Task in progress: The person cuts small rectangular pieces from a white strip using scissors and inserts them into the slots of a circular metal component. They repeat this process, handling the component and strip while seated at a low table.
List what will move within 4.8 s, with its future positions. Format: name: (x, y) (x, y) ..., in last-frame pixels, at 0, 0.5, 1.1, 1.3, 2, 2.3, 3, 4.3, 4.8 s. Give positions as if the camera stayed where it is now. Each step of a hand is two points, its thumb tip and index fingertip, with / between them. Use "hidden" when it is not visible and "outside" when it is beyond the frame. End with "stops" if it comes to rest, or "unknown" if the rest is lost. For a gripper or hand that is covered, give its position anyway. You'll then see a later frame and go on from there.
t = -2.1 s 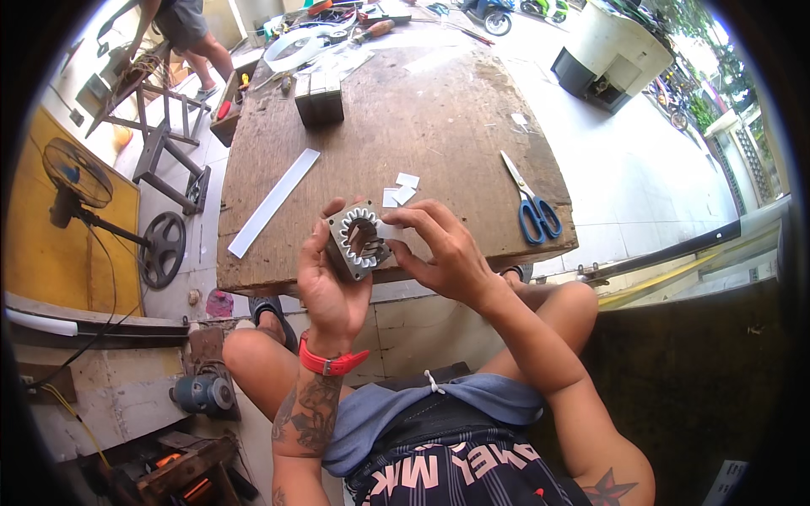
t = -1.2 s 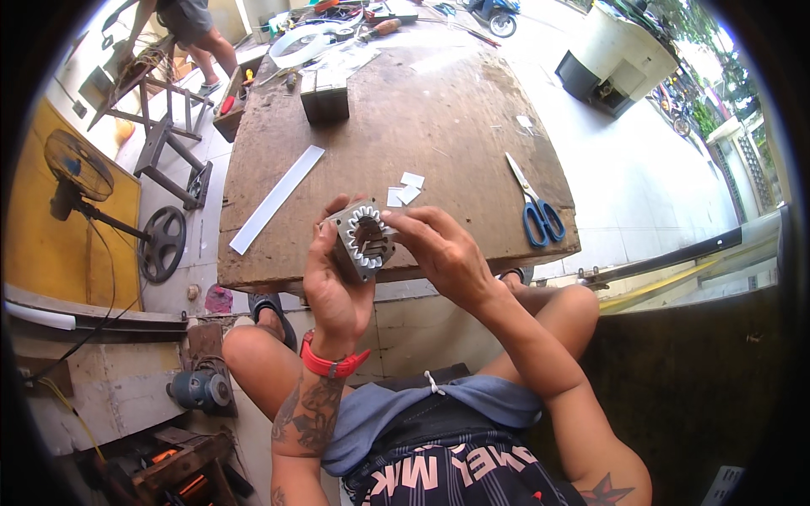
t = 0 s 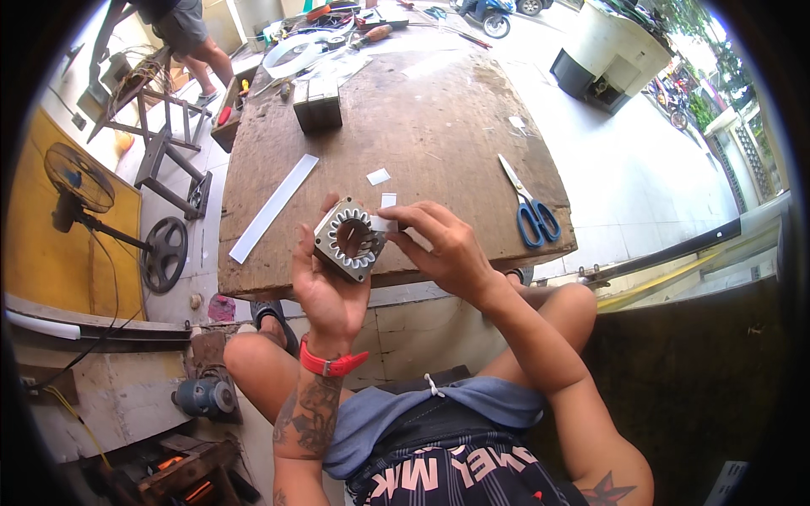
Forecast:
square metal stator core with white slot liners: (349, 238) (354, 241) (334, 236) (336, 238) (353, 237) (361, 241) (330, 232) (368, 246) (361, 245)
small white insulation piece: (389, 200) (389, 200) (389, 200) (390, 200) (396, 229) (398, 235) hidden hidden hidden
small white insulation piece: (378, 176) (378, 176) (378, 176) (378, 176) (378, 176) (378, 176) (378, 176) (404, 234) (388, 234)
left hand: (296, 226)/(336, 197) (309, 228)/(341, 196) (277, 229)/(322, 197) (281, 227)/(326, 199) (310, 226)/(339, 196) (321, 231)/(346, 197) (281, 228)/(321, 195) (329, 233)/(346, 204) (323, 233)/(340, 203)
right hand: (395, 239)/(385, 212) (403, 246)/(378, 232) (400, 199)/(403, 182) (392, 205)/(398, 195) (406, 240)/(399, 218) (401, 242)/(398, 225) (378, 234)/(380, 201) (405, 246)/(404, 225) (398, 247)/(389, 220)

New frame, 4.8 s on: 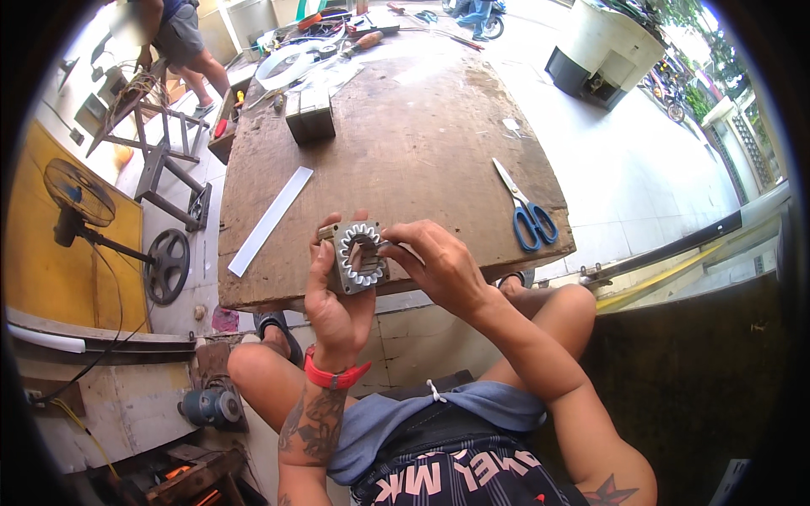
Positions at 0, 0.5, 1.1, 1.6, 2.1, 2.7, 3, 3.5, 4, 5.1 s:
square metal stator core with white slot liners: (356, 257) (387, 251) (462, 89) stops
square metal stator core: (324, 115) (324, 115) (324, 115) (325, 111) (382, 142) (364, 109) stops
square metal stator core: (309, 118) (309, 118) (309, 118) (309, 118) (309, 118) (309, 118) (312, 114) (365, 192) (357, 175) (357, 175)
long white insulation strip: (271, 221) (271, 221) (281, 207) (261, 210) (277, 186) (259, 185) (268, 193) (270, 202) (273, 273) (362, 247)
left hand: (318, 246)/(334, 215) (330, 237)/(374, 214) (260, 252)/(256, 235) (262, 267)/(261, 256) (284, 250)/(289, 231) (284, 255)/(282, 230) (288, 239)/(293, 231) (317, 232)/(292, 212) (315, 237)/(314, 217) (356, 206)/(342, 212)
right hand: (393, 256)/(383, 230) (397, 289)/(375, 208) (454, 109)/(464, 62) (321, 135)/(332, 92) (402, 166)/(377, 120) (356, 135)/(364, 78) (317, 138)/(322, 84) (371, 220)/(370, 158) (427, 212)/(433, 149) (518, 224)/(524, 200)

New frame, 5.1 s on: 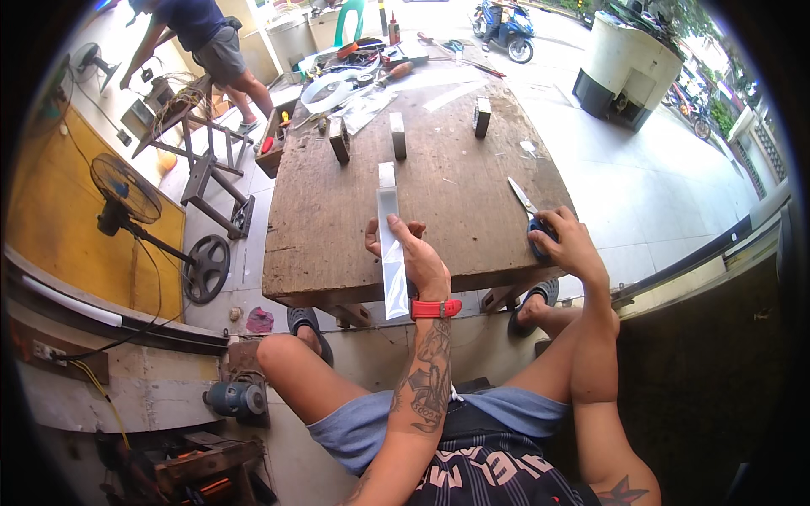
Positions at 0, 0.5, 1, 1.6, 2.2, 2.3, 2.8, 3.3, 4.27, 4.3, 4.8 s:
long white insulation strip: (392, 253) (353, 261) (342, 259) (356, 264) (357, 264) (357, 263) (347, 268) (362, 264) (365, 266) stops
blue-handled scissors: (533, 215) (545, 218) (480, 267) (431, 278) (433, 282) (433, 282) (435, 279) (431, 284) stops
left hand: (388, 216)/(377, 222) (363, 220)/(352, 213) (376, 238)/(370, 225) (390, 245)/(384, 234) (392, 246)/(386, 235) (392, 246)/(387, 236) (384, 246)/(378, 234) (394, 250)/(389, 237) (388, 252)/(382, 240) (390, 253)/(385, 241) (397, 252)/(391, 241)
right hand: (532, 236)/(538, 215) (553, 244)/(552, 215) (445, 285)/(451, 275) (420, 311)/(431, 302) (423, 315)/(432, 305) (422, 313)/(432, 305) (423, 310)/(433, 302) (421, 317)/(432, 305) (418, 323)/(432, 309) (418, 323)/(432, 309) (418, 314)/(430, 305)

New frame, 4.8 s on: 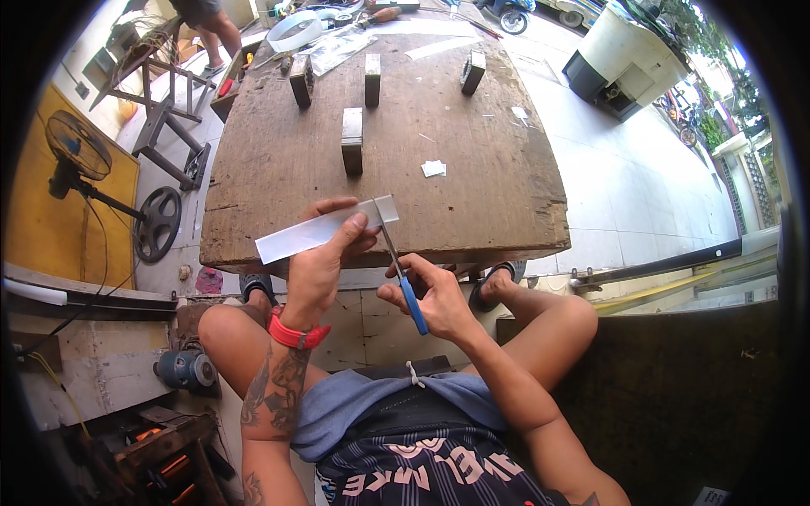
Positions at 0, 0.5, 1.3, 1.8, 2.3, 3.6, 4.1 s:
long white insulation strip: (324, 229) (314, 222) (323, 230) (334, 221) (338, 224) (344, 224) (344, 211)
left hand: (357, 217)/(350, 202) (338, 209)/(332, 192) (355, 219)/(350, 205) (349, 214)/(343, 198) (354, 218)/(349, 201) (357, 219)/(353, 203) (338, 211)/(333, 196)

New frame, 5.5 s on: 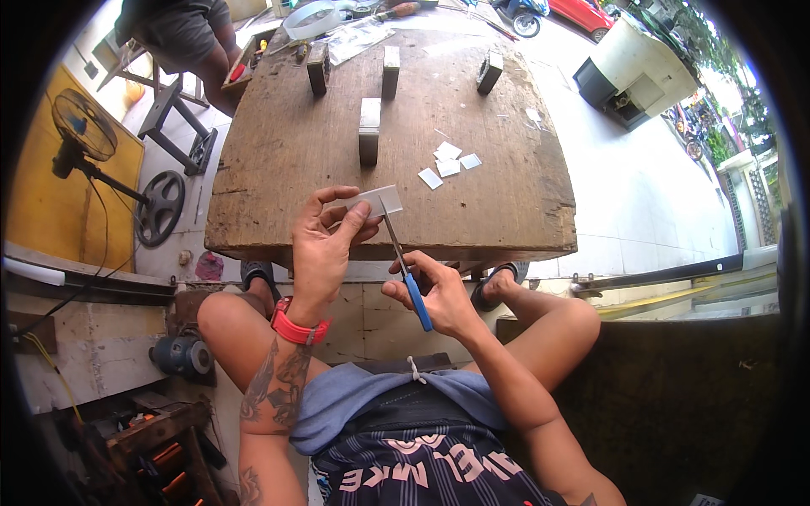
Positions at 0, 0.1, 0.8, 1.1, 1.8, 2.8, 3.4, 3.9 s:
long white insulation strip: (368, 204) (369, 204) (378, 211) (376, 210) (377, 216) (387, 213) stops
left hand: (361, 206)/(354, 190) (361, 206)/(355, 192) (373, 212)/(367, 197) stops

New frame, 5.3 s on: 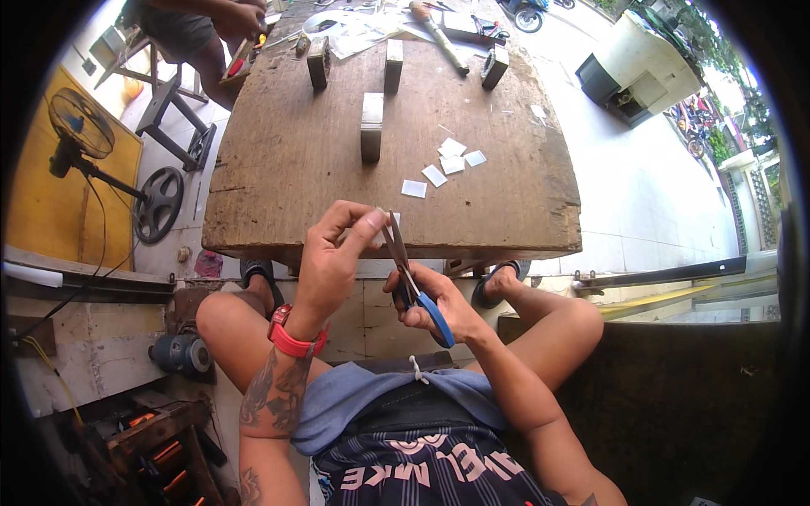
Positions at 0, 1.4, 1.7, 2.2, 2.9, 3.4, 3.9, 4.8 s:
square metal stator core: (372, 126) (372, 126) (372, 126) (372, 126) (372, 123) (358, 200) (367, 217) (343, 195)
long white insulation strip: (386, 220) (373, 205) (384, 213) hidden hidden hidden hidden hidden
blue-handled scissors: (410, 278) (403, 268) (405, 266) (512, 220) (550, 192) stops
small white insulation piece: (475, 158) (475, 158) (475, 158) (475, 158) (470, 156) (426, 187) (403, 208) hidden
left hand: (373, 218)/(380, 217) (361, 207)/(358, 190) (369, 213)/(367, 198) (402, 267)/(392, 261) (378, 110)/(373, 123) (310, 187)/(342, 157) (328, 206)/(353, 168) (291, 191)/(329, 161)
right hand: (398, 324)/(388, 291) (381, 293)/(394, 280) (383, 290)/(397, 280) (502, 242)/(526, 202) (462, 154)/(469, 154) (420, 214)/(420, 191) (405, 226)/(405, 206) (444, 181)/(453, 168)

